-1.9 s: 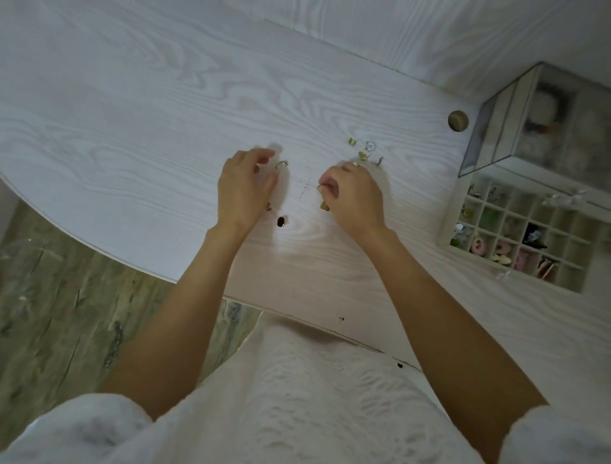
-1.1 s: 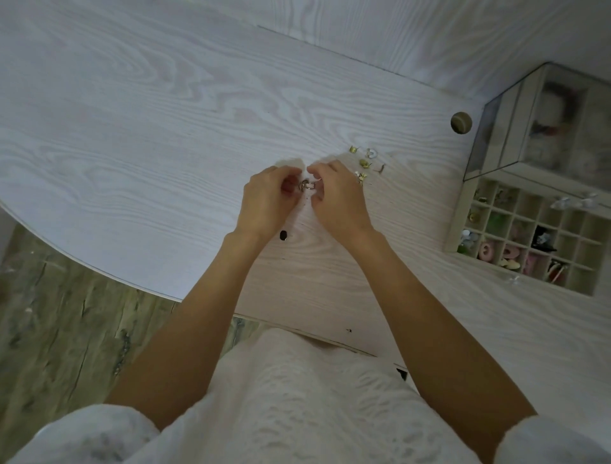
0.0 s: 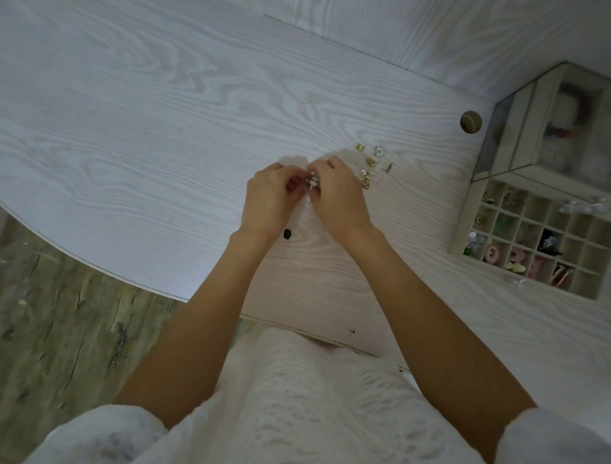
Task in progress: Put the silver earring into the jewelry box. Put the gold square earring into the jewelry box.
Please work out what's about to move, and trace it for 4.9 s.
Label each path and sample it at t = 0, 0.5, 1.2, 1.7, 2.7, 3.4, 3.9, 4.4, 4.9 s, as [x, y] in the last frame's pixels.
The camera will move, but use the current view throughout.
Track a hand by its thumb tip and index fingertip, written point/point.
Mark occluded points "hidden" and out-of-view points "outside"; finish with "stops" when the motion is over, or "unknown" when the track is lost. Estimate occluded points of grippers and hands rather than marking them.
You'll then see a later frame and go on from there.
gold hoop earring: [309, 182] [374, 196] hidden hidden hidden hidden hidden hidden hidden
gold hoop earring: [315, 182] [380, 197] hidden hidden hidden hidden hidden hidden hidden
silver earring: [379, 151] [379, 151] [379, 151] [379, 151] [380, 198] [375, 231] [377, 231] [374, 236] [549, 233]
silver earring: hidden hidden [347, 215] [347, 215] [351, 214] [364, 230] [367, 232] [371, 233] [549, 233]
left hand: [304, 182]/[308, 175] [371, 201]/[373, 191] [520, 226]/[539, 203] [484, 226]/[485, 219] [349, 215]/[347, 209] [364, 233]/[356, 225] [361, 234]/[363, 223] [370, 232]/[370, 228] [545, 233]/[547, 226]
right hand: [320, 182]/[311, 167] [378, 199]/[382, 187] [546, 217]/[548, 215] [506, 250]/[495, 238] [389, 204]/[378, 187] [378, 240]/[376, 222] [382, 237]/[383, 223] [376, 238]/[376, 234] [549, 232]/[554, 232]

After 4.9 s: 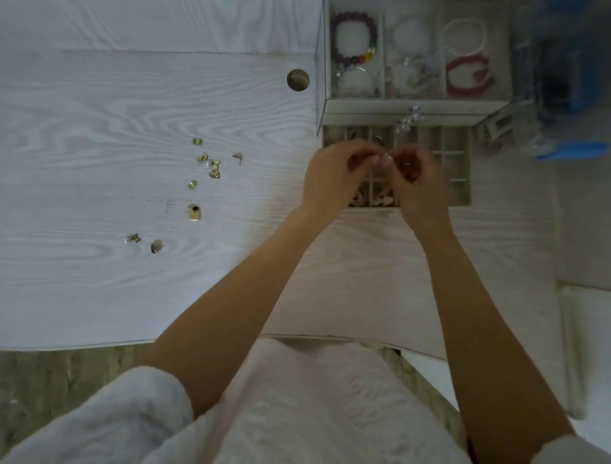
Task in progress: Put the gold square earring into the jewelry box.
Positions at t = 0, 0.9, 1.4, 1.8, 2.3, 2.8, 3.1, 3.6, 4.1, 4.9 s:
gold and black square earring: [195, 214] [195, 214] [195, 214] [198, 212] [195, 217] [199, 237] [202, 236] [208, 231] [203, 230] [385, 196]
black square earring: [157, 246] [157, 246] [157, 246] [157, 246] [157, 246] [176, 239] [194, 233] [200, 232] [190, 231] [377, 187]
small black and gold earring: [195, 208] [195, 208] [195, 208] [204, 207] [206, 190] [211, 190] stops
left hand: [376, 159]/[379, 152] [270, 192]/[277, 177] [197, 221]/[181, 203] [196, 216]/[191, 200] [123, 263]/[117, 246] [171, 245]/[172, 237] [189, 240]/[185, 226] [192, 235]/[195, 228] [179, 236]/[183, 231] [372, 195]/[369, 189]
right hand: [384, 157]/[388, 155] [323, 194]/[315, 186] [244, 168]/[232, 154] [232, 198]/[217, 183] [218, 211]/[203, 198] [210, 234]/[200, 231] [202, 239]/[200, 226] [200, 231]/[207, 227] [211, 229]/[208, 227] [380, 199]/[382, 189]

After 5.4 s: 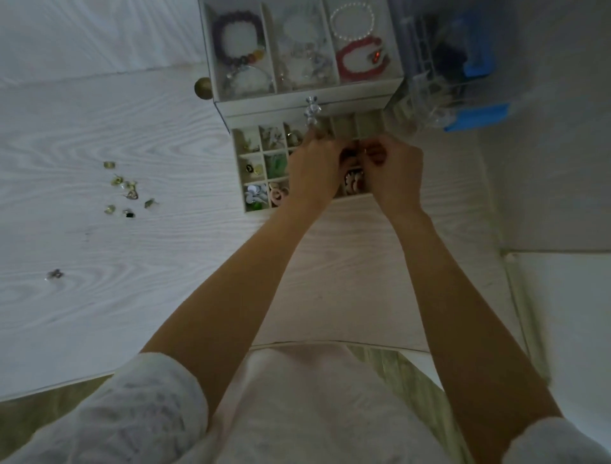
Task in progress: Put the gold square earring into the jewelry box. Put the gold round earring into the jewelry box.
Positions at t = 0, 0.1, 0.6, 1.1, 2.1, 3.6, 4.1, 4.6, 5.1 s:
gold triangular earring: [150, 203] [150, 203] [150, 203] [150, 203] [150, 203] [176, 208] [175, 212] hidden hidden
gold triangular earring: [132, 194] [132, 194] [132, 194] [132, 194] [132, 194] [172, 210] [168, 214] hidden hidden
gold pearl earring: [54, 275] [54, 275] [54, 275] [54, 275] [108, 238] hidden hidden [112, 237] [112, 237]
left hand: [353, 149]/[350, 137] [351, 151]/[351, 138] [256, 204]/[261, 200] [96, 246]/[85, 227] [110, 242]/[105, 228] [157, 200]/[166, 197] [159, 210]/[165, 205] [284, 180]/[285, 179] [338, 143]/[346, 124]
right hand: [364, 153]/[360, 144] [365, 154]/[356, 141] [291, 208]/[283, 200] [149, 209]/[138, 193] [165, 221]/[145, 210] [170, 212]/[167, 202] [170, 210]/[174, 206] [283, 185]/[287, 176] [352, 131]/[352, 120]

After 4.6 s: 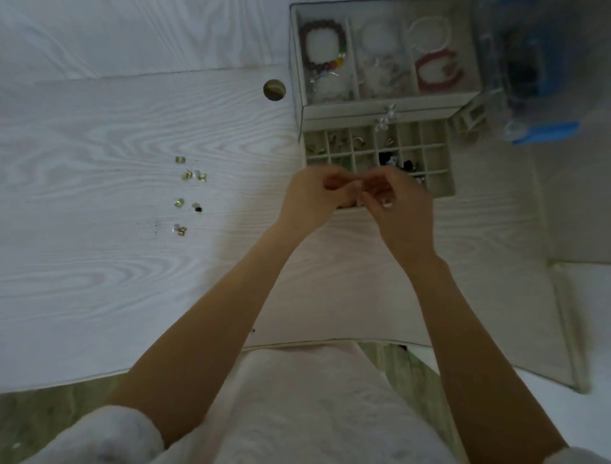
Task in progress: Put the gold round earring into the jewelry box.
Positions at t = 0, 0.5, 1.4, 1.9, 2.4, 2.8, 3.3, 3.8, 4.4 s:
gold pearl earring: [201, 176] [201, 176] [201, 176] [201, 176] [202, 176] [226, 184] [221, 194] [219, 218] [216, 228]
gold pearl earring: [180, 230] [180, 230] [180, 230] [180, 230] [180, 230] [180, 230] [180, 230] [186, 229] [203, 228]
left hand: [359, 183]/[358, 183] [405, 149]/[412, 132] [382, 176]/[377, 172] [186, 228]/[167, 209] [185, 175]/[187, 169] [161, 183]/[166, 176] [161, 181]/[162, 168] [182, 232]/[180, 223] [197, 232]/[198, 220]
right hand: [358, 187]/[363, 180] [418, 138]/[419, 129] [430, 175]/[422, 166] [256, 200]/[236, 188] [203, 180]/[196, 167] [222, 186]/[218, 175] [211, 198]/[214, 186] [223, 227]/[212, 211] [221, 234]/[216, 216]

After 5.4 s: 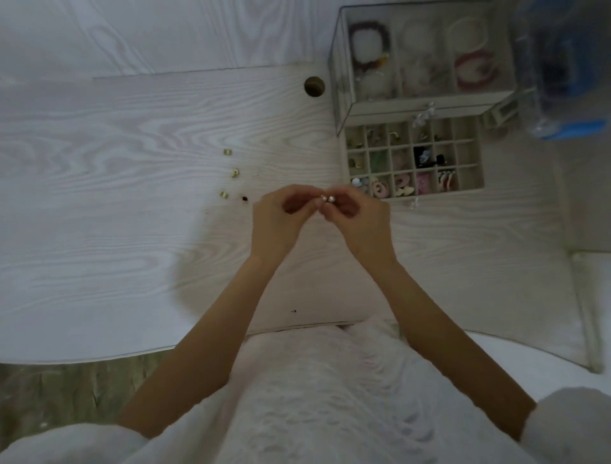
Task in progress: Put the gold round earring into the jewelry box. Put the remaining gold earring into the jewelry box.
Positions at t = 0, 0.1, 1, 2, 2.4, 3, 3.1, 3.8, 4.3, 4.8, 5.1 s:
gold pearl earring: [331, 199] [389, 183] hidden hidden hidden hidden hidden hidden hidden hidden hidden
gold pearl earring: [324, 198] [382, 182] hidden hidden hidden hidden hidden hidden hidden hidden hidden
small black and gold earring: [244, 199] [244, 199] [244, 199] [244, 199] [244, 199] [267, 183] [265, 188] [290, 193] [487, 176] hidden hidden
small gold stud earring: [234, 172] [234, 172] [234, 172] [234, 172] [256, 177] [267, 193] [265, 193] [286, 196] hidden hidden hidden
left hand: [320, 200]/[322, 192] [376, 186]/[378, 177] [444, 176]/[444, 168] [236, 181]/[225, 166] [250, 177]/[252, 170] [253, 195]/[258, 171] [257, 189]/[261, 178] [282, 195]/[287, 190] [418, 198]/[420, 193] [434, 193]/[432, 187] [261, 200]/[257, 200]
right hand: [323, 203]/[324, 195] [379, 185]/[382, 178] [472, 170]/[464, 163] [255, 192]/[253, 191] [291, 193]/[284, 169] [266, 201]/[270, 180] [265, 195]/[267, 186] [288, 196]/[290, 192] [478, 177]/[480, 172] [469, 178]/[464, 176] [325, 194]/[311, 187]

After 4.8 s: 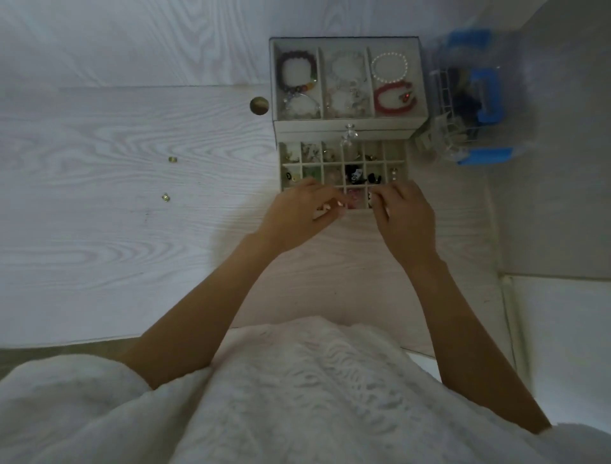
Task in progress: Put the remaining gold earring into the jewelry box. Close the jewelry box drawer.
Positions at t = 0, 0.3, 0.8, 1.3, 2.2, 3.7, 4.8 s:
gold round earring: [173, 159] [173, 159] [171, 163] [188, 207] [298, 195] hidden hidden
gold round earring: [165, 197] [165, 199] [166, 202] [182, 207] [296, 198] hidden hidden
jewelry box drawer with compartments: [344, 175] [344, 175] [344, 175] [344, 175] [344, 175] [344, 175] [339, 145]
left hand: [339, 205]/[341, 200] [180, 204]/[176, 204] [160, 206]/[157, 199] [175, 213]/[173, 202] [294, 198]/[297, 192] [291, 216]/[273, 180] [282, 142]/[269, 132]
right hand: [378, 193]/[375, 191] [244, 202]/[232, 195] [185, 166]/[167, 160] [210, 216]/[203, 194] [295, 198]/[302, 192] [373, 228]/[388, 208] [352, 174]/[368, 143]

